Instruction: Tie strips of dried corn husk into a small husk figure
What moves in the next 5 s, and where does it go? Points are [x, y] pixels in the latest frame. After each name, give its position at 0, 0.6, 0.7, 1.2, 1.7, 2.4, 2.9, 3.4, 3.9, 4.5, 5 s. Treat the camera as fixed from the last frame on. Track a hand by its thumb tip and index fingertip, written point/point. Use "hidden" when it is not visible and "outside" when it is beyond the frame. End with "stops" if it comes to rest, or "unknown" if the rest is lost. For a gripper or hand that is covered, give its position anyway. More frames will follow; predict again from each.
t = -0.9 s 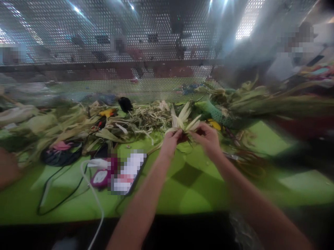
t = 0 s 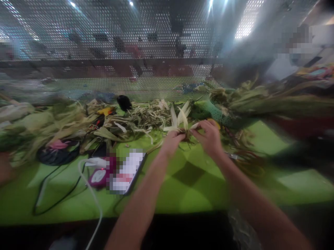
small pale corn husk figure: [186, 131] [179, 131] [178, 131] [182, 133] [185, 131] [183, 134] [184, 136] [187, 133] [188, 132] [185, 134] [184, 137]
left hand: [189, 134]/[190, 134] [181, 131]/[179, 133] [181, 132]/[179, 134] [185, 138]/[184, 140] [192, 137]/[191, 137] [186, 140]/[189, 140] [188, 149]/[187, 150] [189, 145]/[188, 144] [189, 136]/[188, 137] [188, 142]/[186, 136] [184, 144]/[183, 135]
right hand: [191, 130]/[194, 132] [188, 141]/[185, 131] [188, 145]/[183, 131] [187, 136]/[185, 135] [189, 131]/[190, 130] [186, 138]/[185, 136] [184, 141]/[188, 131] [185, 137]/[191, 135] [190, 130]/[193, 131] [187, 135]/[187, 135] [188, 136]/[189, 138]

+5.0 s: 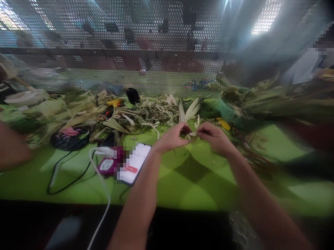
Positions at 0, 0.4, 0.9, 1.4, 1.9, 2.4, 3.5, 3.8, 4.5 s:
small pale corn husk figure: [193, 134] [192, 135] [192, 136] [192, 135] [193, 128] [191, 126] [184, 121] [191, 124] [191, 127]
left hand: [192, 141]/[191, 133] [190, 142]/[191, 134] [188, 141]/[190, 135] [191, 140]/[191, 137] [192, 134]/[190, 132] [195, 131]/[190, 130] [183, 120]/[175, 119] [192, 126]/[185, 120] [192, 123]/[192, 129]
right hand: [197, 133]/[198, 136] [195, 136]/[194, 137] [196, 136]/[194, 138] [195, 136]/[193, 136] [204, 127]/[204, 123] [200, 129]/[197, 123] [193, 138]/[195, 139] [197, 128]/[198, 130] [200, 128]/[201, 131]

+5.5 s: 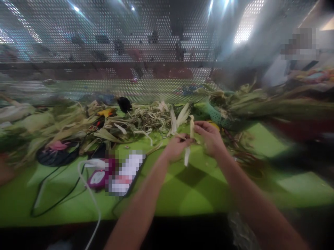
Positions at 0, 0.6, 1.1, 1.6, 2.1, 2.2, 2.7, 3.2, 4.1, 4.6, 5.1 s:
small pale corn husk figure: [190, 138] [181, 131] [186, 136] [178, 129] [177, 129] [182, 133] [189, 142] [189, 134] [182, 131] [190, 138] [191, 141]
left hand: [195, 140]/[193, 142] [183, 129]/[184, 132] [191, 138]/[190, 138] [178, 127]/[183, 128] [182, 131]/[182, 133] [185, 137]/[186, 137] [197, 147]/[194, 150] [192, 135]/[192, 139] [181, 129]/[184, 134] [196, 140]/[197, 144] [198, 146]/[197, 147]
right hand: [195, 127]/[194, 127] [188, 134]/[190, 136] [192, 131]/[194, 128] [183, 139]/[187, 143] [186, 137]/[187, 136] [186, 136]/[185, 133] [188, 135]/[188, 136] [191, 131]/[193, 133] [188, 133]/[190, 134] [193, 130]/[196, 127] [189, 134]/[190, 135]

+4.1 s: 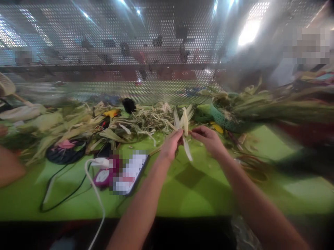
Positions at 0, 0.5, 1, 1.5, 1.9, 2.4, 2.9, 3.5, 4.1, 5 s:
small pale corn husk figure: [185, 132] [193, 139] [194, 142] [195, 139] [184, 131] [185, 131] [187, 131] [189, 133] [185, 131] [188, 131]
left hand: [184, 130]/[187, 135] [199, 142]/[200, 145] [201, 147]/[200, 148] [199, 141]/[199, 144] [185, 130]/[189, 131] [187, 133]/[188, 132] [188, 134]/[189, 133] [194, 139]/[190, 140] [184, 130]/[183, 132] [187, 132]/[187, 133]
right hand: [191, 135]/[193, 135] [196, 131]/[199, 128] [192, 135]/[193, 137] [199, 129]/[199, 125] [189, 137]/[191, 138] [190, 136]/[192, 138] [193, 134]/[195, 135] [193, 134]/[194, 131] [192, 135]/[194, 138] [193, 133]/[194, 135]

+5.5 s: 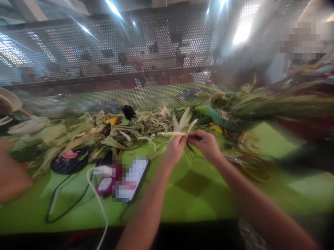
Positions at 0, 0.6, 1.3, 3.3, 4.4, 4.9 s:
left hand: [188, 137]/[191, 134] [191, 138]/[192, 140] [194, 142]/[195, 142] [188, 136]/[187, 137] [191, 139]/[192, 136] [192, 138]/[193, 140]
right hand: [188, 139]/[188, 137] [194, 133]/[197, 135] [195, 134]/[195, 133] [189, 137]/[194, 139] [192, 134]/[195, 135] [194, 133]/[197, 135]

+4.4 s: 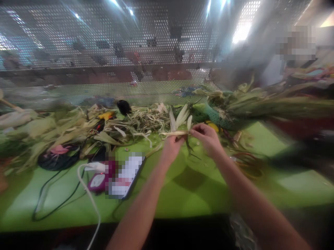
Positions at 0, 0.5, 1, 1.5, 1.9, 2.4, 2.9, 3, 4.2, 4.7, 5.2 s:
small pale corn husk figure: [185, 133] [185, 134] [181, 133] [175, 133] [174, 133] [181, 132] [179, 131] [179, 131] [182, 131] [182, 133] [187, 133]
left hand: [187, 136]/[189, 134] [189, 136]/[189, 138] [184, 132]/[185, 136] [180, 131]/[180, 134] [182, 132]/[182, 132] [186, 134]/[186, 133] [182, 133]/[181, 132] [181, 132]/[179, 132] [185, 133]/[185, 134] [185, 140]/[183, 141] [190, 140]/[187, 142]
right hand: [189, 131]/[192, 132] [191, 131]/[193, 132] [189, 134]/[189, 133] [181, 144]/[175, 142] [178, 145]/[175, 144] [187, 134]/[189, 135] [191, 131]/[190, 129] [190, 134]/[187, 129] [191, 128]/[194, 131] [186, 135]/[187, 136] [187, 135]/[192, 131]

